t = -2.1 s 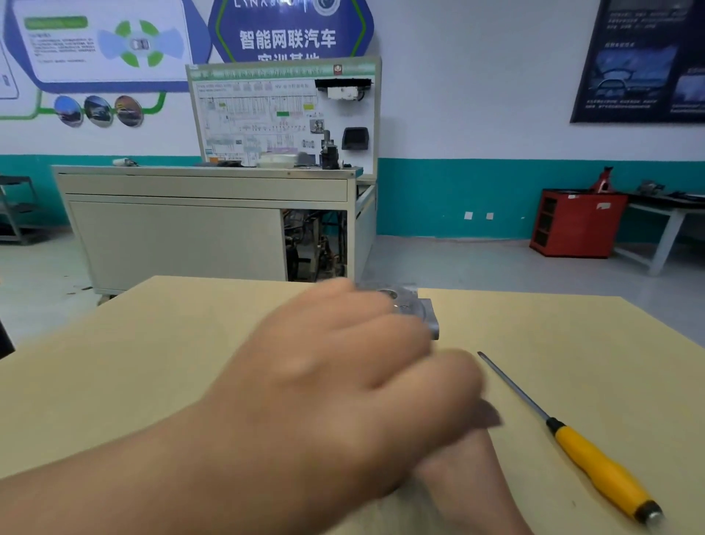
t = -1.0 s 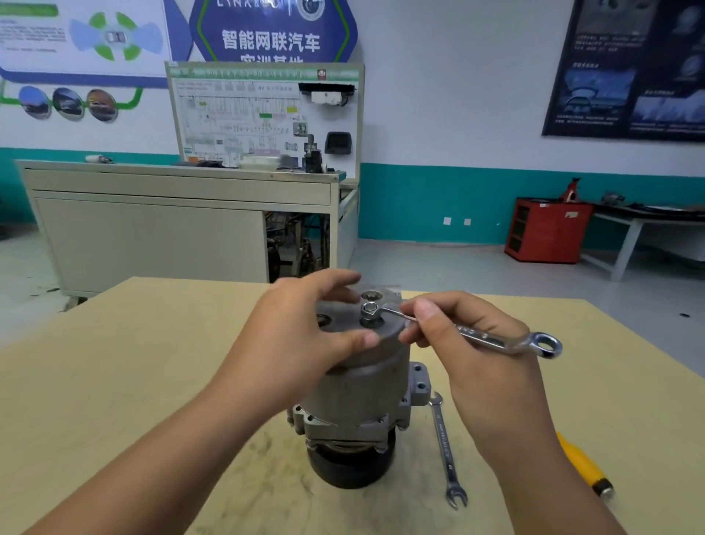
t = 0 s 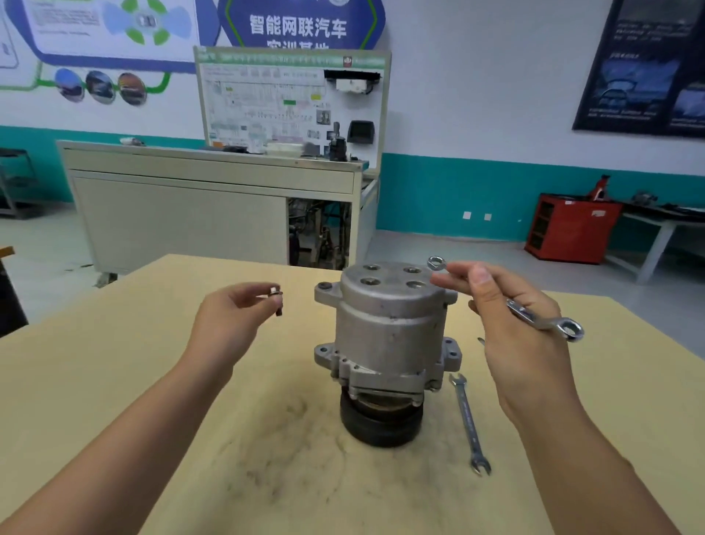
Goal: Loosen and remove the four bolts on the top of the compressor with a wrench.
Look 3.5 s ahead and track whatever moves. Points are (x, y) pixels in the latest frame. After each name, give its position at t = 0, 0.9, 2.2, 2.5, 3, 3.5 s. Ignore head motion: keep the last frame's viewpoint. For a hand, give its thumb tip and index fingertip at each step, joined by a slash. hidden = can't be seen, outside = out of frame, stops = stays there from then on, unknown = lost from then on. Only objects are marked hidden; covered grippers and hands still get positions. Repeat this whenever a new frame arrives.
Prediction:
gray metal compressor: (388, 347) (394, 348) (403, 350) (407, 355) (412, 360) (407, 358)
silver offset ring wrench: (509, 303) (488, 315) (506, 306) (493, 310) (502, 329) (499, 320)
dark hex-head bolt: (277, 301) (297, 372) (297, 366) stops
dark hex-head bolt: (370, 281) (370, 281) (426, 289) (430, 290) (429, 297) (418, 289)
left hand: (282, 294)/(285, 288) (298, 352)/(294, 373) (432, 347)/(368, 273) (434, 325)/(401, 286) (454, 315)/(413, 267) (460, 322)/(417, 269)
right hand: (481, 268)/(445, 268) (455, 292)/(430, 293) (523, 253)/(455, 280) (526, 261)/(459, 287) (490, 270)/(448, 291) (549, 262)/(452, 302)

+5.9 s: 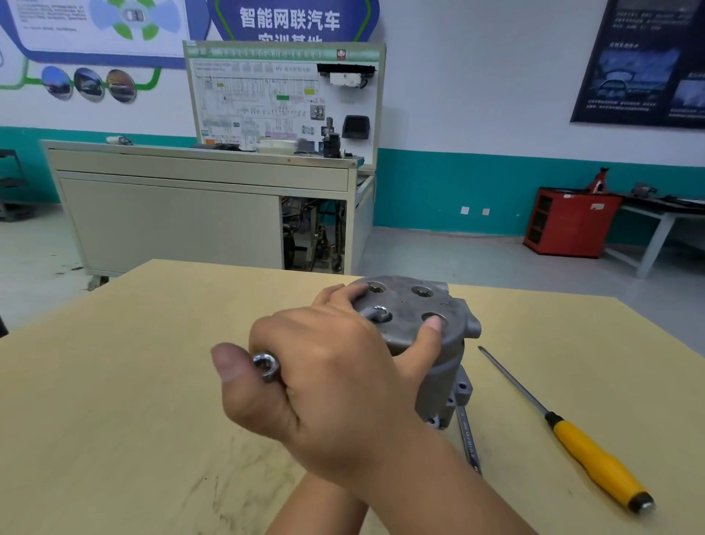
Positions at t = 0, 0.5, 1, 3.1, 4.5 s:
gray metal compressor: hidden hidden (415, 371) (381, 390) (385, 401)
silver offset ring wrench: hidden hidden hidden (398, 386) (465, 331)

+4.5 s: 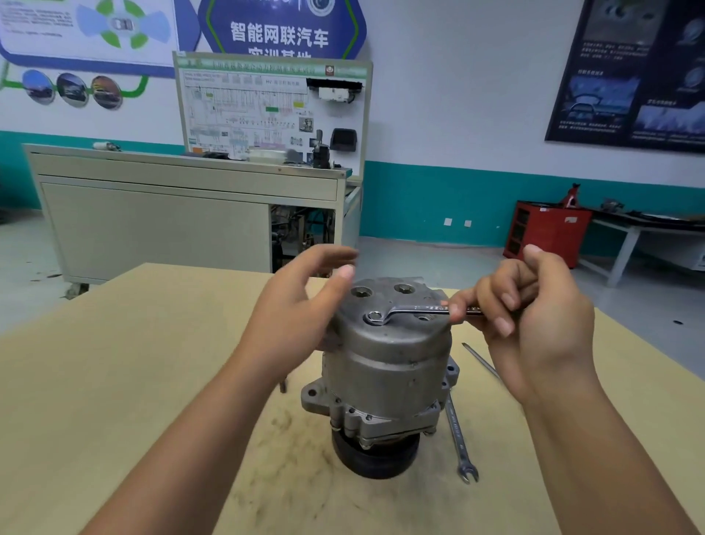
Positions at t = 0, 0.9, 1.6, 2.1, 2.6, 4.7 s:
silver offset ring wrench: (452, 311) (440, 296) (440, 291) (417, 281) (381, 275) (406, 277)
dark hex-head bolt: (374, 319) (365, 311) (363, 311) (355, 311) (364, 320) (354, 310)
left hand: (348, 263)/(361, 249) (485, 281)/(497, 303) (520, 259)/(501, 287) (489, 250)/(482, 265) (406, 228)/(407, 237) (493, 244)/(466, 258)
right hand: (521, 247)/(512, 307) (504, 223)/(470, 247) (421, 341)/(415, 294) (382, 364)/(419, 285) (397, 379)/(425, 291) (392, 395)/(431, 314)

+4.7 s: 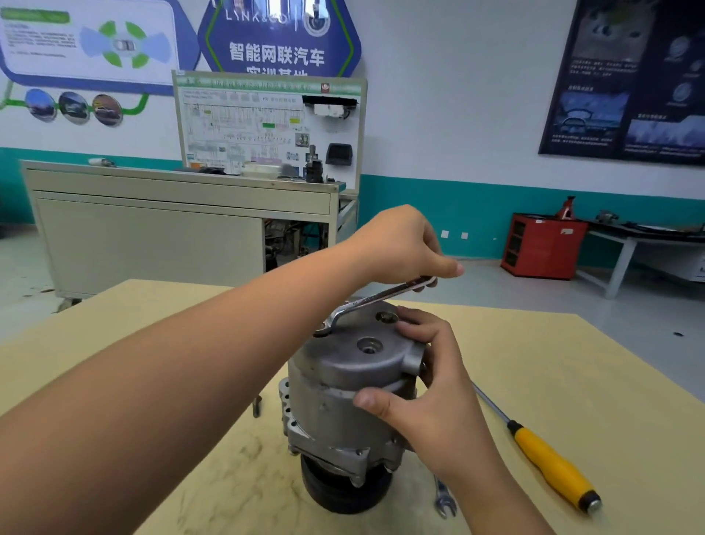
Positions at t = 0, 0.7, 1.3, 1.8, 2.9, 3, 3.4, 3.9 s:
gray metal compressor: (350, 403) (353, 401) (349, 405) (350, 443) (349, 394) (351, 397) (344, 402) (353, 419)
silver offset ring wrench: (377, 297) (310, 279) (267, 321) hidden (324, 280) (298, 278) (237, 316) (347, 363)
left hand: (465, 262)/(437, 277) (297, 223)/(306, 236) (189, 300)/(231, 275) (429, 360)/(450, 345) (329, 232)/(330, 246) (286, 234)/(289, 246) (190, 313)/(175, 301) (402, 392)/(367, 372)
right hand: (345, 430)/(393, 338) (360, 398)/(404, 330) (367, 393)/(409, 330) (375, 405)/(393, 360) (355, 401)/(392, 327) (354, 403)/(394, 331) (348, 395)/(387, 329) (351, 396)/(392, 333)

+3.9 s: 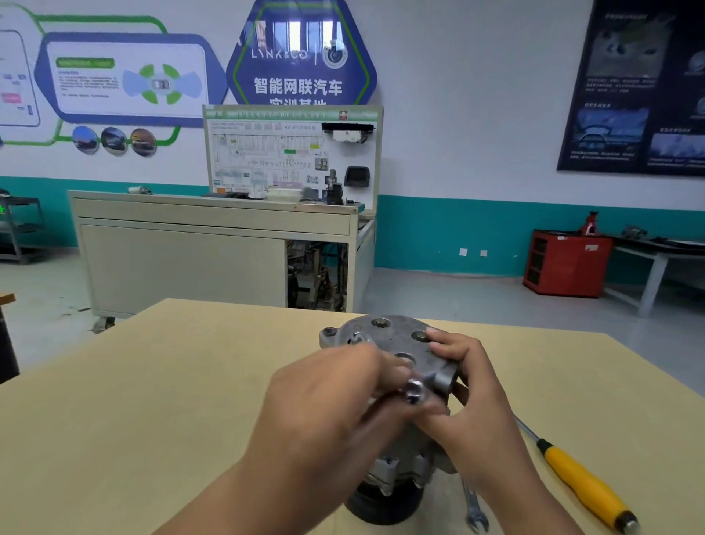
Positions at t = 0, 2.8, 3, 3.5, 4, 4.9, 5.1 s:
gray metal compressor: (391, 425) (385, 416) (382, 405) (394, 403) (383, 406) (387, 392) (387, 397)
silver offset ring wrench: (391, 370) hidden (435, 279) (325, 301) (292, 356) (408, 363) (405, 347)
left hand: (439, 395)/(409, 376) (473, 283)/(469, 284) (437, 278)/(435, 289) (296, 258)/(301, 273) (253, 381)/(251, 359) (485, 389)/(457, 379) (523, 356)/(477, 367)
right hand: (388, 404)/(422, 347) (387, 408)/(415, 346) (389, 409)/(414, 346) (413, 405)/(438, 357) (400, 413)/(422, 358) (417, 397)/(433, 347) unknown

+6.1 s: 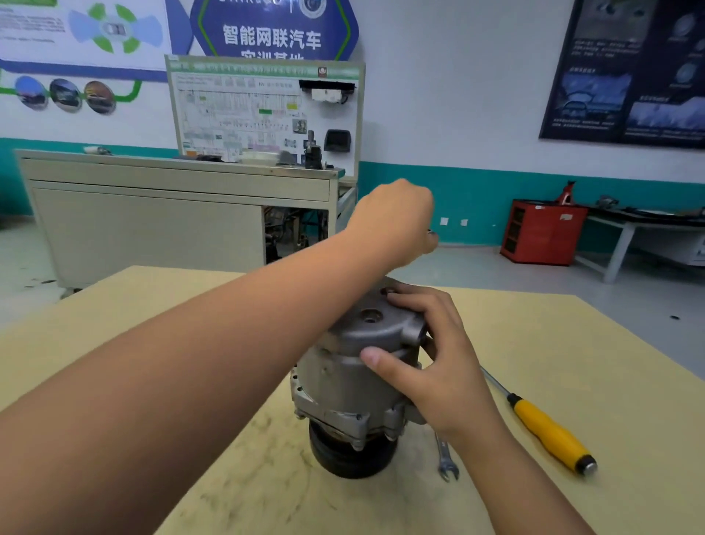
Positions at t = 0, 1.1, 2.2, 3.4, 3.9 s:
silver offset ring wrench: hidden (347, 330) (331, 262) (354, 281) (345, 271)
left hand: (433, 223)/(405, 225) (379, 327)/(368, 326) (338, 213)/(328, 237) (510, 273)/(463, 277) (397, 222)/(392, 236)
right hand: (356, 354)/(379, 295) (364, 355)/(387, 297) (372, 358)/(389, 300) (366, 359)/(400, 301) (371, 357)/(385, 302)

